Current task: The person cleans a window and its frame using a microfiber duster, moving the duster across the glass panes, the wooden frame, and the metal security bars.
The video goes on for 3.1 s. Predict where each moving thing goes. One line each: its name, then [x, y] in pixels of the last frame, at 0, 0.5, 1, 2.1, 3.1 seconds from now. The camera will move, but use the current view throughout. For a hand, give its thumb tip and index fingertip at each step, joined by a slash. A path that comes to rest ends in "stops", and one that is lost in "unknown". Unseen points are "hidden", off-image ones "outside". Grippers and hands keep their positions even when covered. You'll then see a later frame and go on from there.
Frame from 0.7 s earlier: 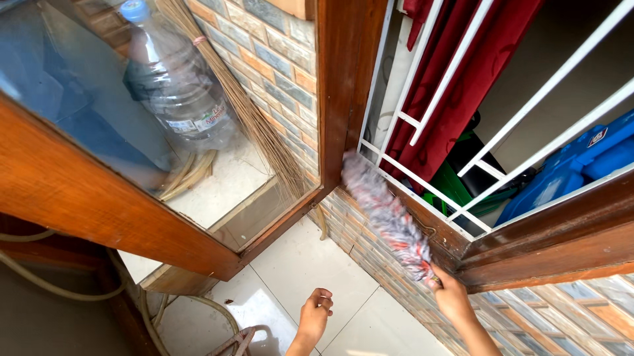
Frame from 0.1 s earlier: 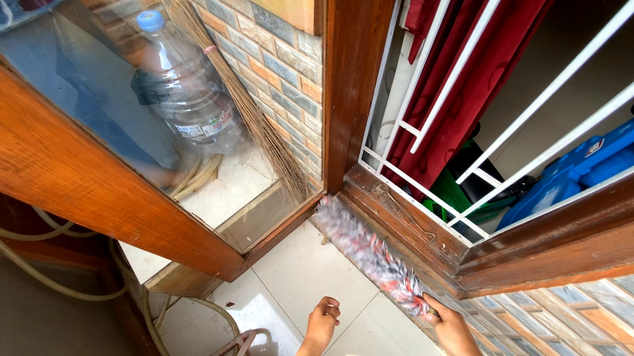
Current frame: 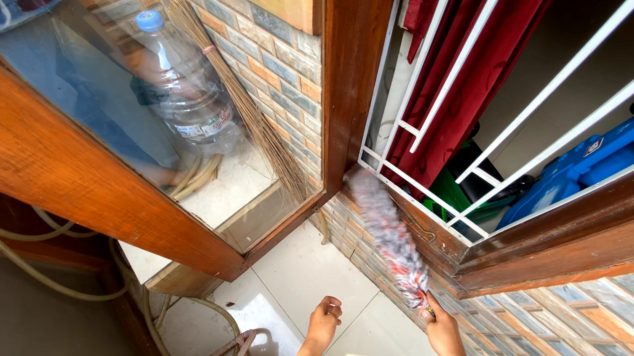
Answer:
fluffy gray and red microfiber duster: [392, 242] [379, 269] [368, 288] outside outside
left hand: [335, 310]/[340, 307] [331, 312]/[335, 308] [359, 301]/[364, 297] outside outside
right hand: [420, 312]/[424, 292] [426, 317]/[428, 296] [425, 324]/[425, 308] unknown

